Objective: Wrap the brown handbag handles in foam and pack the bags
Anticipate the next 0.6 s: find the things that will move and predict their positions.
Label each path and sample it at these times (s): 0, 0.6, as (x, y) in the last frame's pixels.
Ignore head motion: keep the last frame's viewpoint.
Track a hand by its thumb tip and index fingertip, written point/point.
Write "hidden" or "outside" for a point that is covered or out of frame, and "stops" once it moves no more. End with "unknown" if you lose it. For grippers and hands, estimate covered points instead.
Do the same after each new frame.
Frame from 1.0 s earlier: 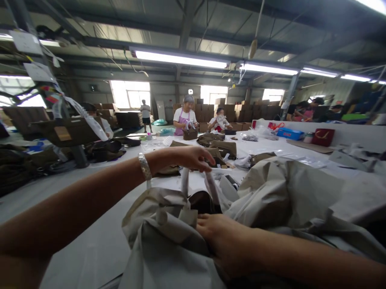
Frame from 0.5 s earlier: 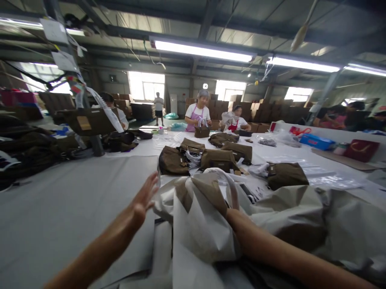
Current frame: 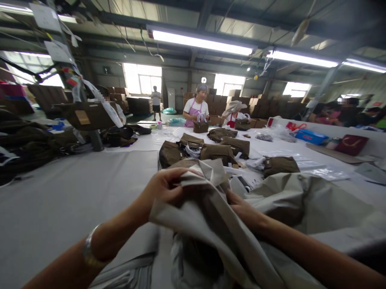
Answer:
left hand: (199, 193)/(204, 183) (170, 216)/(178, 217)

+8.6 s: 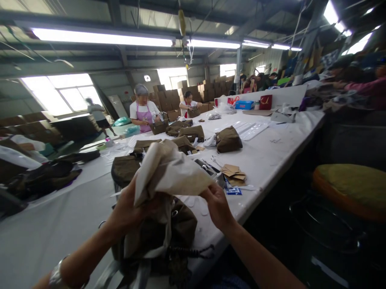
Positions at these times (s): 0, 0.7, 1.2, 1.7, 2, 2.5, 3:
large gray-beige stuffing paper: (166, 175) (138, 181) (147, 184) (131, 196) (157, 215) (148, 204) hidden
brown handbag with foam-wrapped handles: (166, 233) (153, 246) (149, 252) (143, 261) (150, 279) (151, 267) (152, 257)
left hand: (160, 196)/(155, 174) (128, 202)/(122, 193) (134, 204)/(132, 178) (118, 226)/(125, 193) (141, 241)/(165, 224) (132, 234)/(148, 196) unknown
right hand: (197, 188)/(189, 186) (171, 230)/(172, 226) unknown

